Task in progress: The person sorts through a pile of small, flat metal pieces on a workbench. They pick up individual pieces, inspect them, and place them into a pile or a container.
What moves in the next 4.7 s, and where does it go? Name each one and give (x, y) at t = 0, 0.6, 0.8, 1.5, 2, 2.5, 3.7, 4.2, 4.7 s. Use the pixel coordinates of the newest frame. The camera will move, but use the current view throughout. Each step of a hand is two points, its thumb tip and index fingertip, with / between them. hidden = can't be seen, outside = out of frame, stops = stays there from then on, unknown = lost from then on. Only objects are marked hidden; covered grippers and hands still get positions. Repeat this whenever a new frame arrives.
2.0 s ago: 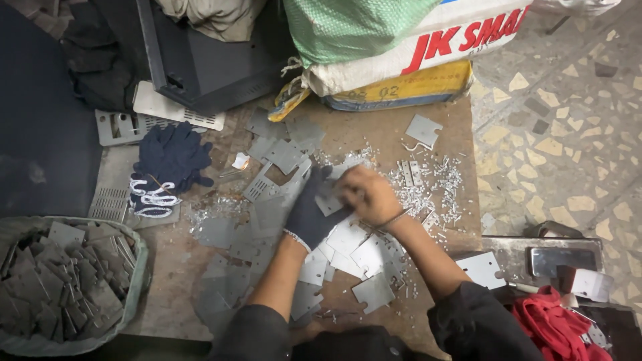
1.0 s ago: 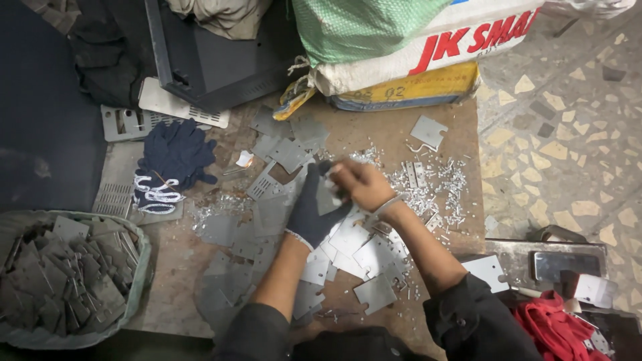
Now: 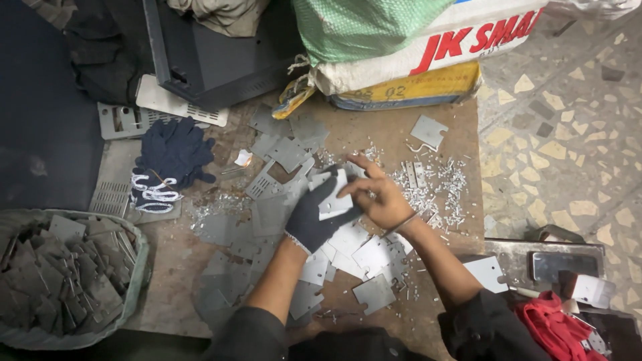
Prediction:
stack of flat metal plates: (333, 195) (294, 198) (291, 199) (338, 197) (319, 196) (330, 193) (312, 191) (299, 200) (315, 202)
left hand: (331, 183)/(343, 171) (288, 181)/(285, 167) (287, 180)/(283, 167) (342, 187)/(341, 172) (297, 168)/(330, 173) (353, 207)/(330, 170) (303, 182)/(301, 165) (319, 202)/(307, 178) (327, 198)/(316, 175)
right hand: (361, 195)/(343, 188) (332, 193)/(350, 168) (352, 177)/(359, 179) (347, 176)/(352, 185) (368, 197)/(387, 175) (348, 182)/(350, 181) (347, 183)/(355, 182) (347, 174)/(359, 165) (344, 176)/(350, 158)

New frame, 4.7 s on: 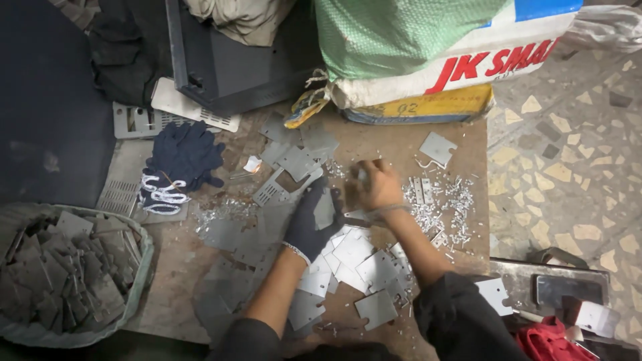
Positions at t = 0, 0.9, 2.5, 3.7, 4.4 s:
stack of flat metal plates: (323, 210) (313, 207) (347, 213) (352, 216) (361, 225)
notched square metal plate: hidden hidden (399, 230) (395, 232) (378, 220)
left hand: (335, 206)/(325, 183) (307, 188)/(308, 184) (370, 224)/(349, 187) (338, 189)/(352, 195) (343, 192)/(368, 200)
right hand: (352, 184)/(358, 167) (371, 194)/(388, 176) (405, 194)/(407, 198) (397, 234)/(403, 203) (399, 228)/(394, 227)

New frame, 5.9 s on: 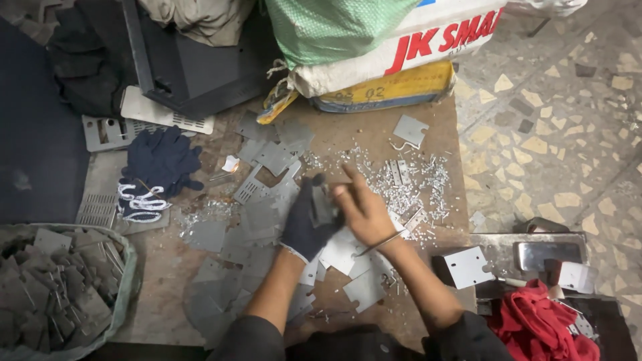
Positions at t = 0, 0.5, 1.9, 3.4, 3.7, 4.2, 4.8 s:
stack of flat metal plates: (322, 206) (299, 202) (294, 206) (333, 204) (311, 206) (332, 206) (300, 202)
left hand: (305, 182)/(324, 177) (285, 182)/(292, 177) (284, 186)/(288, 181) (335, 197)/(335, 180) (306, 187)/(305, 180) (333, 198)/(332, 180) (283, 177)/(296, 178)
right hand: (338, 192)/(343, 172) (347, 257)/(365, 228) (346, 237)/(332, 217) (358, 204)/(359, 202) (350, 258)/(362, 223) (350, 199)/(353, 201) (337, 256)/(347, 219)

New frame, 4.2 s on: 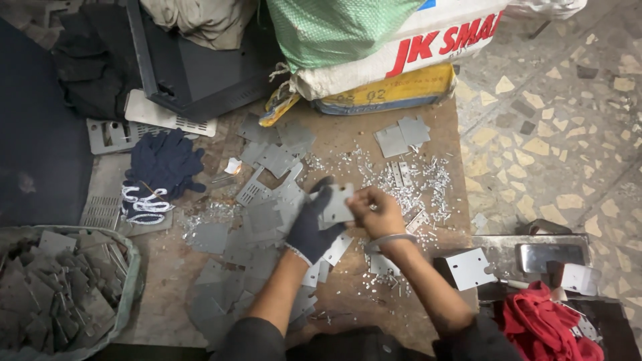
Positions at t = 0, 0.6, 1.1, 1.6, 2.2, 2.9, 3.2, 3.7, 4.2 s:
stack of flat metal plates: (333, 207) (301, 203) (324, 212) (323, 205) (343, 212) (333, 206) (342, 209) stops
notched square metal plate: hidden hidden hidden hidden hidden (385, 233) (375, 222) hidden hidden
left hand: (334, 199)/(333, 180) (283, 178)/(297, 179) (311, 186)/(328, 187) (320, 203)/(320, 183) (329, 192)/(347, 188) (325, 187)/(332, 188) (333, 189)/(345, 189) (339, 197)/(348, 188) (322, 188)/(344, 187)
right hand: (351, 199)/(355, 201) (340, 256)/(348, 219) (349, 226)/(338, 211) (384, 249)/(387, 214) (370, 224)/(368, 218) (403, 242)/(397, 220) (388, 209)/(387, 202) (395, 207)/(397, 190) (402, 235)/(409, 207)

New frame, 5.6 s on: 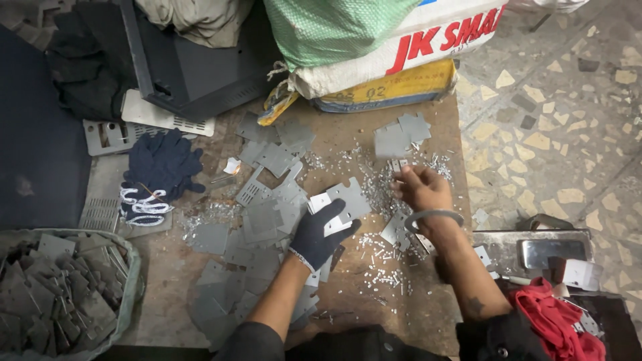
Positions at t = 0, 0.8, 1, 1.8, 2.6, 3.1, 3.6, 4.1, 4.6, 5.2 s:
stack of flat metal plates: (329, 212) (325, 212) (323, 214) (261, 209) (184, 220) (225, 211) (276, 197) (289, 203) (325, 224) (319, 214)
pile of loose metal plates: (255, 263) (255, 263) (255, 263) (255, 263) (247, 275) (280, 254) (321, 237) (312, 235) stops
left hand: (352, 228)/(344, 208) (324, 206)/(329, 188) (322, 206)/(325, 188) (246, 197)/(252, 187) (164, 203)/(170, 198) (210, 196)/(213, 191) (267, 184)/(264, 175) (283, 191)/(280, 182) (323, 209)/(334, 194) (310, 196)/(315, 190)
right hand: (402, 172)/(401, 174) (390, 216)/(402, 211) (385, 216)/(397, 205) (322, 221)/(323, 199) (268, 338)/(230, 307) (314, 302)/(287, 266) (337, 262)/(331, 205) (348, 193)/(348, 186) (331, 205)/(326, 178) (374, 210)/(388, 179)

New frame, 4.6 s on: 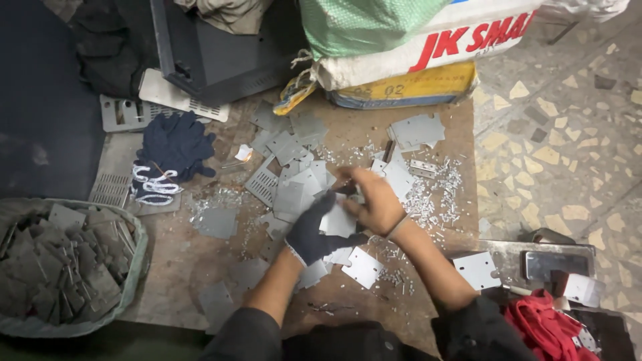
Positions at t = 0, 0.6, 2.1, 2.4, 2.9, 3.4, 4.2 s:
stack of flat metal plates: (338, 219) (331, 208) (353, 211) (351, 213) (349, 212) (344, 209) (338, 211)
notched square metal plate: hidden hidden hidden hidden hidden (367, 193) (392, 189)
left hand: (338, 203)/(349, 189) (324, 190)/(329, 184) (342, 199)/(353, 183) (342, 200)/(353, 184) (335, 197)/(348, 182) (330, 193)/(343, 182) (328, 192)/(336, 187)
right hand: (345, 200)/(343, 172) (384, 209)/(401, 180) (374, 218)/(376, 219) (365, 222)/(372, 219) (344, 233)/(370, 207) (385, 199)/(383, 201) (400, 192)/(407, 196)

